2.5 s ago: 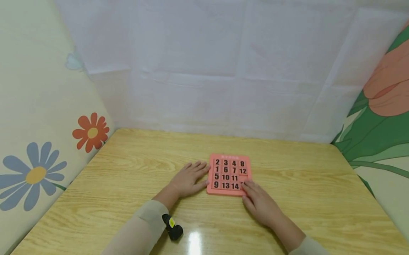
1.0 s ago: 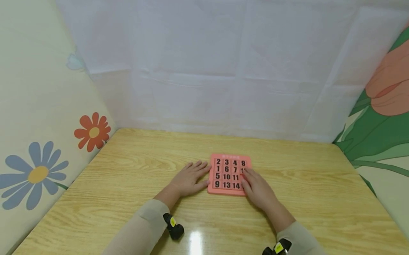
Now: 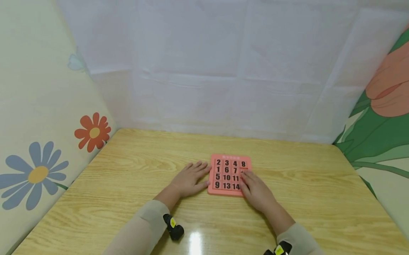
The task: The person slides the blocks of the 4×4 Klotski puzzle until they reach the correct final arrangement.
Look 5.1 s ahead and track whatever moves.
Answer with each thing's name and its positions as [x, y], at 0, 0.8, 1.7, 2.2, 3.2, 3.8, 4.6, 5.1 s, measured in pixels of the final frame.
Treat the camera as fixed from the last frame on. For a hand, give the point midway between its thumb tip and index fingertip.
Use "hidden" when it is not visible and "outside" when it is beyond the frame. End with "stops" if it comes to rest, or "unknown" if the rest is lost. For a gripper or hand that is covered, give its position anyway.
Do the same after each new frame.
right hand: [227, 177] [228, 181] [230, 173] [228, 167] [228, 170] [228, 172] [224, 170] [216, 169]

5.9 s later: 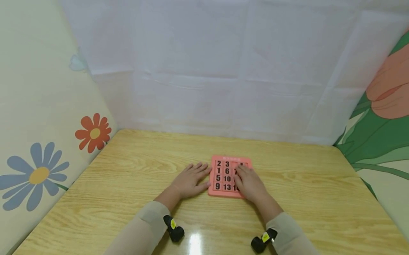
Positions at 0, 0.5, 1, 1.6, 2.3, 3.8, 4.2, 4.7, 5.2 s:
right hand: [221, 170] [224, 170] [220, 169] [208, 169] [213, 170] [203, 169] [206, 169] [211, 170] [213, 170]

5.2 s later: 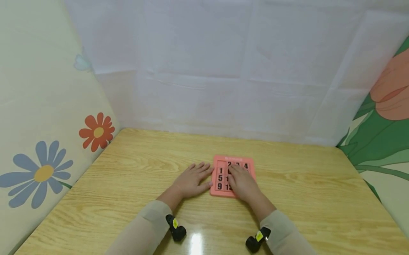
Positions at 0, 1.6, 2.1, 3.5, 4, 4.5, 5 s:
right hand: [215, 170] [206, 172] [206, 170] [207, 182] stops

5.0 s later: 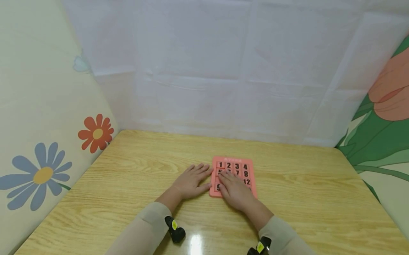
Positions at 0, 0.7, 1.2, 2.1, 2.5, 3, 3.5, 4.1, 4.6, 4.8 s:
pink number 9 tile: [219, 187] [219, 187] [219, 187] [219, 186] [219, 183] [219, 181] stops

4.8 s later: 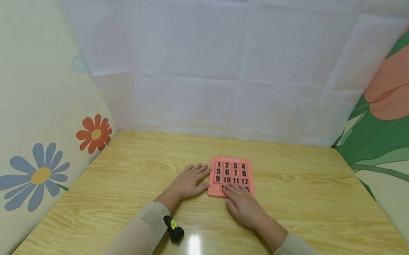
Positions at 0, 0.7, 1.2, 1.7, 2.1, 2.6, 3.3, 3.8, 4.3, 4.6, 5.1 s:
pink number 14 tile: [237, 189] [237, 189] [237, 189] [236, 188] [236, 188] [234, 188] [228, 188] stops
right hand: [211, 193] [205, 193] [203, 193] [212, 193] [222, 192] [220, 193] [215, 193] unknown

